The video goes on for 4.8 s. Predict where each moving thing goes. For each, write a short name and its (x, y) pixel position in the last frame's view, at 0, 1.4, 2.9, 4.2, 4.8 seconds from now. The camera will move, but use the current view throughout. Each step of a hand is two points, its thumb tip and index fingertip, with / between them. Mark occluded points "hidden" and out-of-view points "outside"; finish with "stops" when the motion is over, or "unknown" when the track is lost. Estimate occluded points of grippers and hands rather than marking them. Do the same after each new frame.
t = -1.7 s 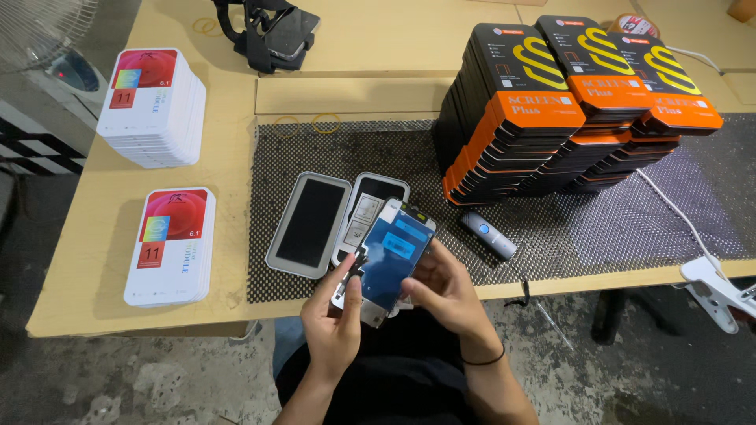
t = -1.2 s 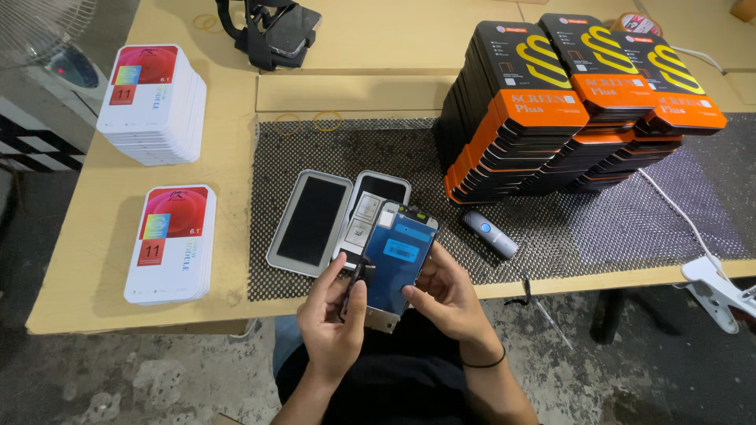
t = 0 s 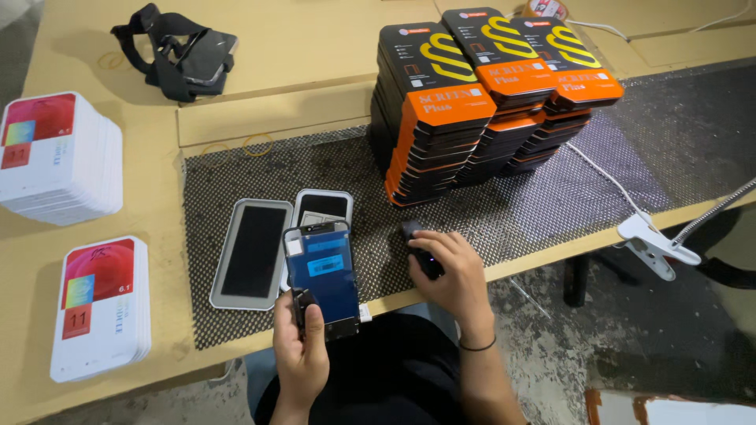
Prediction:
phone screen panel with blue backing and barcode sticker: (323, 281) (290, 276) (302, 249) (312, 248) (312, 248)
small grey barcode scanner: (422, 249) (368, 373) (418, 249) stops
left hand: (313, 309)/(311, 288) (277, 309)/(276, 284) (295, 274)/(281, 247) (234, 291)/(204, 289) (249, 283)/(208, 276)
right hand: (412, 254)/(410, 241) (411, 413)/(389, 360) (423, 262)/(425, 249) (346, 303)/(349, 265) (329, 294)/(333, 246)

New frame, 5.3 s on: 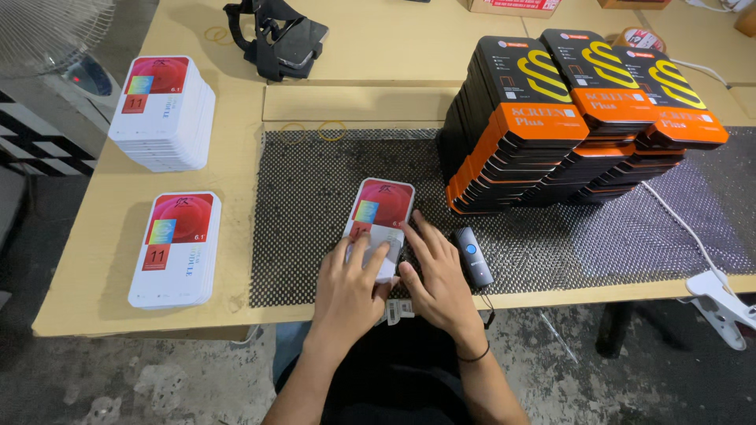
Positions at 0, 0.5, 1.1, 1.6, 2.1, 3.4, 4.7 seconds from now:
white and red hinged tin case: (377, 227) (379, 225) (331, 232) (171, 238) (173, 244) stops
white and red hinged tin case: (150, 97) (150, 97) (150, 97) (150, 97) (150, 97) (373, 217) (353, 228)
left hand: (391, 276)/(384, 244) (398, 279)/(377, 230) (348, 280)/(320, 221) (197, 277)/(153, 235) (192, 167)/(121, 142) (389, 261)/(365, 215) (317, 249)/(323, 271)
right hand: (403, 262)/(404, 222) (397, 259)/(396, 231) (409, 261)/(403, 224) (410, 258)/(399, 232) (418, 250)/(407, 226) (410, 257)/(419, 217) (402, 277)/(419, 219)

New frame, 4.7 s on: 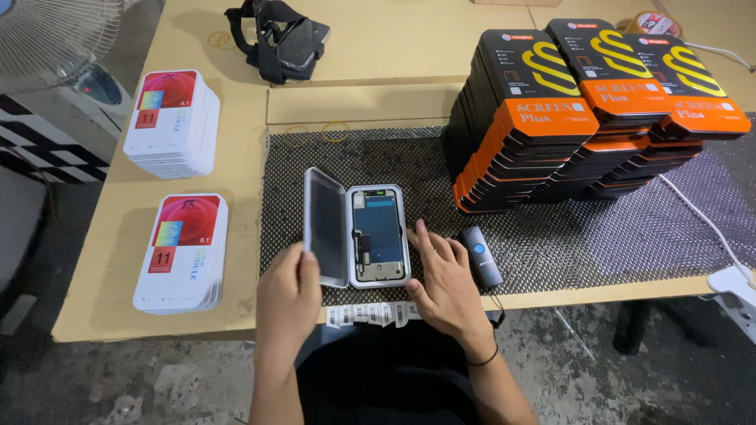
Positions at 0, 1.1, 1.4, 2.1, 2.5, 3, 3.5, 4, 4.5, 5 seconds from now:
phone screen panel with blue backing: (378, 236) (377, 235) (380, 234) (387, 230) (436, 222) (436, 235) (407, 253) (405, 252) (408, 252) (413, 249)
left hand: (319, 255)/(327, 276) (360, 239)/(351, 236) (372, 240)/(356, 227) (371, 248)/(353, 222) (370, 240)/(362, 229) (377, 243)/(356, 231) (406, 274)/(383, 273) (373, 277)/(369, 306) (364, 276)/(356, 311) (380, 286)/(384, 304)
right hand: (405, 281)/(421, 222) (395, 279)/(414, 223) (398, 276)/(416, 221) (415, 253)/(415, 220) (447, 230)/(438, 220) (455, 241)/(447, 232) (426, 263)/(420, 251) (428, 266)/(423, 231) (397, 280)/(426, 227) (376, 300)/(429, 227)

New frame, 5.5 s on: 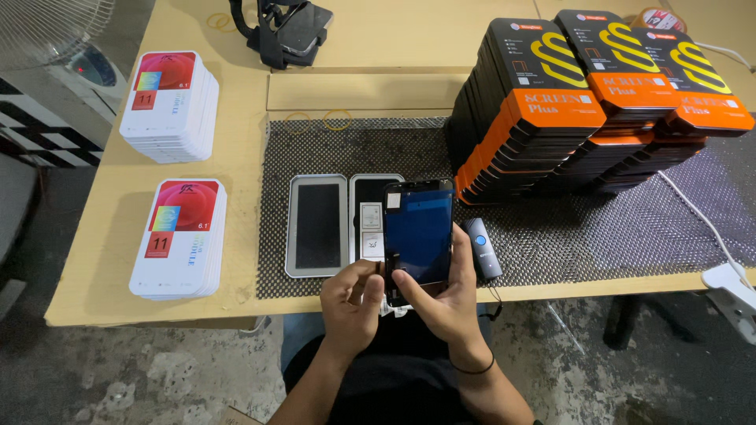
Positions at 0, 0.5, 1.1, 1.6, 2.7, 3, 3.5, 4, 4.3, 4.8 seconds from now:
phone screen panel with blue backing: (418, 241) (421, 238) (416, 240) (415, 242) (408, 242) (407, 244) stops
left hand: (378, 273)/(385, 288) (383, 272)/(391, 279) (371, 270)/(384, 275) (370, 279)/(384, 281) (382, 277)/(389, 275) (381, 277)/(387, 280) (389, 284)/(383, 278) (359, 272)/(366, 307) (331, 276)/(383, 276) (375, 275)/(379, 275)
right hand: (398, 270)/(436, 221) (398, 268)/(434, 221) (399, 273)/(437, 218) (400, 280)/(439, 224) (409, 280)/(434, 225) (401, 276)/(432, 225) (412, 279)/(430, 232) (413, 277)/(431, 229) (415, 277)/(432, 228) (407, 279)/(425, 230)

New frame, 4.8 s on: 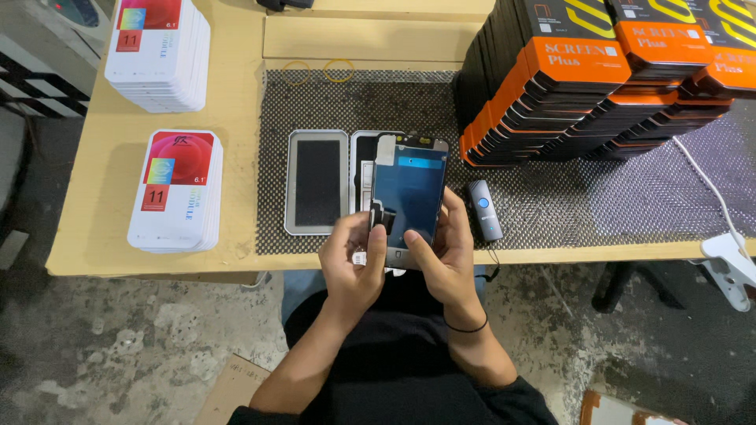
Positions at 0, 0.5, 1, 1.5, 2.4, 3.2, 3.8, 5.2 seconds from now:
phone screen panel with blue backing: (408, 198) (432, 198) (427, 206) (418, 200) (378, 160) (378, 148) (388, 163) (391, 167)
clear protective film: hidden hidden hidden (423, 188) (505, 246) (421, 271) (340, 294) (393, 170)
left hand: (379, 228)/(382, 229) (398, 252)/(411, 225) (411, 268)/(401, 239) (412, 263)/(397, 235) (389, 231)/(356, 193) (360, 210)/(355, 176) (361, 206)/(382, 233) (362, 222)/(370, 185)
right hand: (410, 233)/(431, 185) (416, 246)/(454, 195) (453, 156)/(454, 130) (432, 174)/(436, 174) (498, 282)/(503, 263) (299, 313)/(303, 314) (335, 329)/(336, 323) (406, 241)/(400, 229)

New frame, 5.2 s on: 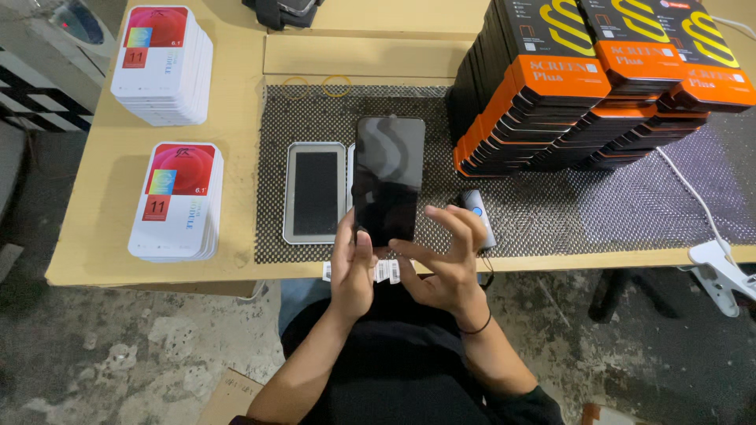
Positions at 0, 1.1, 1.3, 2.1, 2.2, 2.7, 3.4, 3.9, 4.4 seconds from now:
phone screen panel with blue backing: (387, 182) (403, 195) (386, 183) (386, 183) (382, 186) (397, 199) (398, 202) (399, 204) (410, 224)
left hand: (359, 234)/(367, 199) (366, 250)/(371, 214) (353, 242)/(361, 204) (381, 254)/(361, 200) (370, 243)/(354, 201) (382, 251)/(372, 218) (383, 253)/(370, 222) (381, 252)/(371, 222) (389, 260)/(407, 230)
right hand: (402, 253)/(396, 241) (485, 183)/(483, 135) (414, 231)/(412, 190) (403, 224)/(404, 205) (397, 229)/(401, 209) (400, 212)/(413, 200) (430, 206)/(413, 197) (430, 192)/(427, 195) (413, 213)/(382, 185)

